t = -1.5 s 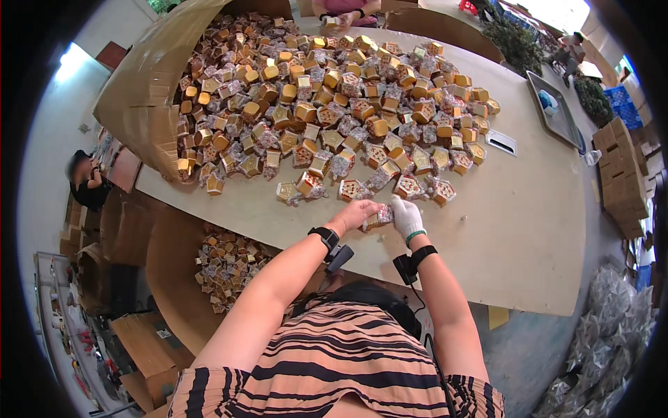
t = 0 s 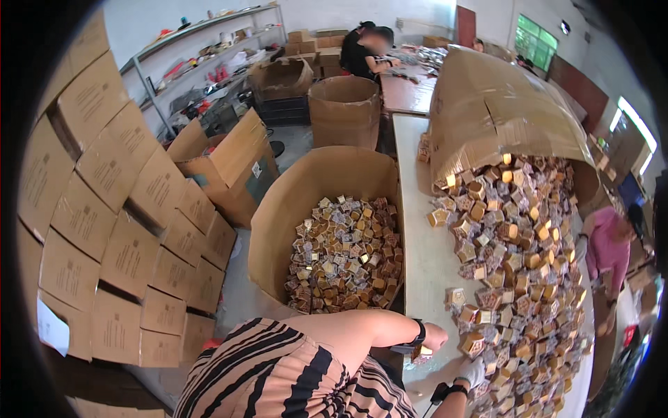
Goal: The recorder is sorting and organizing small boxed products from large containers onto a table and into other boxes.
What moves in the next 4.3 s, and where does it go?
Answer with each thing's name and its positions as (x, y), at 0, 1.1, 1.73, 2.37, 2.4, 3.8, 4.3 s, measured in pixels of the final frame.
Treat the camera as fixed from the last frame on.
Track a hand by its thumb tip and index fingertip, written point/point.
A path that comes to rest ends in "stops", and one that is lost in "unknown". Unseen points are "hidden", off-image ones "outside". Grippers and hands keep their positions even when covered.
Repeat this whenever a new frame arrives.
gold house-shaped ornament: hidden (458, 368) (455, 375) (364, 265) (360, 264) hidden hidden
left hand: (435, 347)/(437, 347) (469, 366)/(461, 358) (470, 372)/(470, 355) (369, 269)/(356, 265) (365, 269)/(352, 264) (194, 180)/(197, 183) (210, 125)/(212, 126)
right hand: (470, 360)/(476, 361) (479, 369)/(487, 367) (470, 368)/(469, 370) (480, 385)/(489, 381) (481, 385)/(489, 382) (282, 146)/(285, 149) (289, 107)/(289, 114)

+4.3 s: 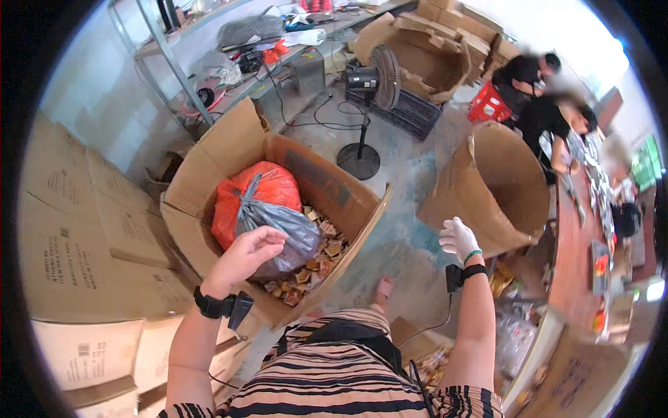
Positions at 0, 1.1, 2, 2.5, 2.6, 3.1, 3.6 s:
left hand: (278, 249)/(284, 241) (401, 79)/(381, 69) (365, 79)/(356, 82) (374, 85)/(361, 84) (377, 88)/(363, 86) (381, 93)/(363, 92) (371, 75)/(351, 82)
right hand: (455, 218)/(445, 224) (409, 109)/(400, 121) (393, 100)/(380, 107) (399, 100)/(385, 112) (401, 103)/(385, 115) (403, 108)/(390, 121) (402, 98)/(385, 104)

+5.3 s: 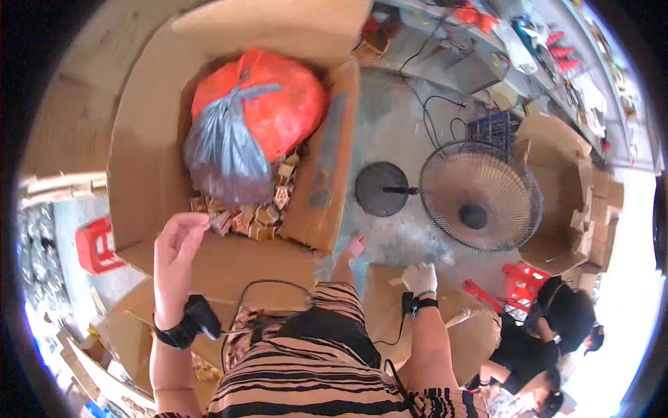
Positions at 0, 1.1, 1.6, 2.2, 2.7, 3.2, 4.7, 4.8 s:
left hand: (206, 228)/(210, 218) (446, 402)/(447, 394) (386, 398)/(393, 384) (351, 315)/(362, 304) (273, 338)/(278, 335) unknown
right hand: (415, 273)/(416, 269) (346, 318)/(348, 312) (348, 319)/(349, 312) (353, 314)/(352, 314) (222, 351)/(223, 350) (137, 340)/(137, 335) (87, 313)/(88, 312) (90, 322)/(91, 321)

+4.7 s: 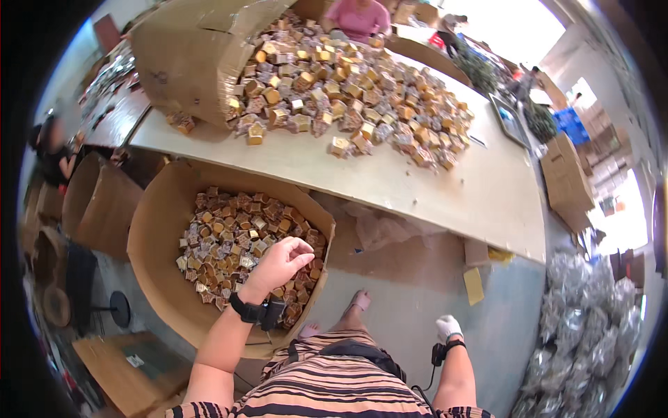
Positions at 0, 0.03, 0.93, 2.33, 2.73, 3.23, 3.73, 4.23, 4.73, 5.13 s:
gold house-shaped ornament: hidden hidden (363, 134) (413, 153) (411, 172) hidden hidden hidden hidden hidden
gold house-shaped ornament: (340, 146) (340, 146) (340, 146) (340, 146) (340, 146) (340, 146) (375, 165) (395, 166) (357, 183) hidden
left hand: (311, 257)/(309, 254) (312, 251)/(310, 248) (368, 140)/(354, 135) (425, 158)/(415, 146) (411, 178)/(407, 168) (338, 177)/(318, 160) (378, 176)/(370, 164) (400, 176)/(391, 160) (361, 185)/(356, 186) (333, 204)/(317, 191)
right hand: (437, 323)/(439, 322) (437, 311)/(438, 308) (410, 200)/(407, 200) (418, 151)/(418, 158) (409, 165)/(412, 172) (413, 165)/(415, 165) (403, 161)/(404, 171) (393, 161)/(395, 165) (408, 173)/(411, 171) (423, 166)/(430, 160)

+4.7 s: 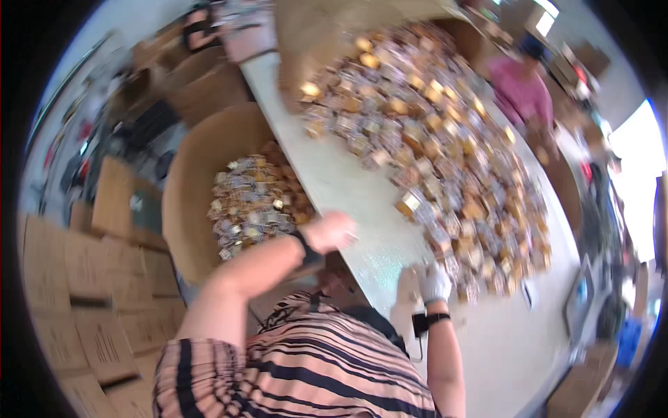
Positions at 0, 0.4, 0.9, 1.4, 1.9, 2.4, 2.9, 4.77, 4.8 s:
gold house-shaped ornament: hidden (447, 265) (450, 266) (429, 262) (414, 265) (261, 201) hidden hidden hidden
gold house-shaped ornament: (470, 290) (470, 290) (470, 290) (470, 290) (470, 290) (456, 267) (440, 242) hidden hidden
left hand: (351, 241)/(348, 238) (315, 235)/(314, 214) (423, 262)/(419, 244) (436, 244)/(427, 250) (421, 254)/(405, 245) (281, 193)/(262, 195) (439, 261)/(441, 229) (437, 258)/(436, 233) (437, 259)/(435, 237)
right hand: (422, 269)/(429, 270) (445, 275)/(459, 276) (453, 274)/(453, 273) (449, 260)/(436, 272) (438, 271)/(442, 272) (457, 284)/(471, 280) (451, 248)/(448, 243) (440, 252)/(432, 252) (442, 256)/(433, 257)

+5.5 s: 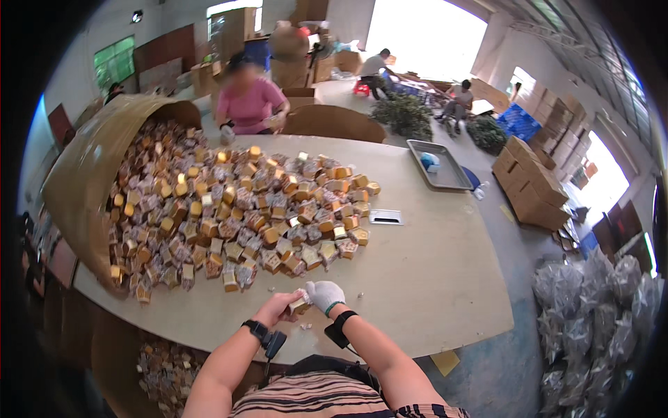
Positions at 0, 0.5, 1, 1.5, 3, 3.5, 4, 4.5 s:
gold house-shaped ornament: (300, 303) (283, 294) hidden hidden hidden hidden hidden hidden
left hand: (299, 292)/(303, 300) (287, 291)/(274, 290) (172, 354)/(154, 350) (244, 278)/(230, 269) (196, 379)/(177, 371) outside outside unknown
right hand: (308, 285)/(315, 294) (310, 283)/(317, 278) (316, 284)/(319, 283) (299, 300)/(303, 299) (279, 267)/(275, 261) (230, 289)/(233, 281) (153, 390)/(157, 388) (118, 401)/(121, 400)

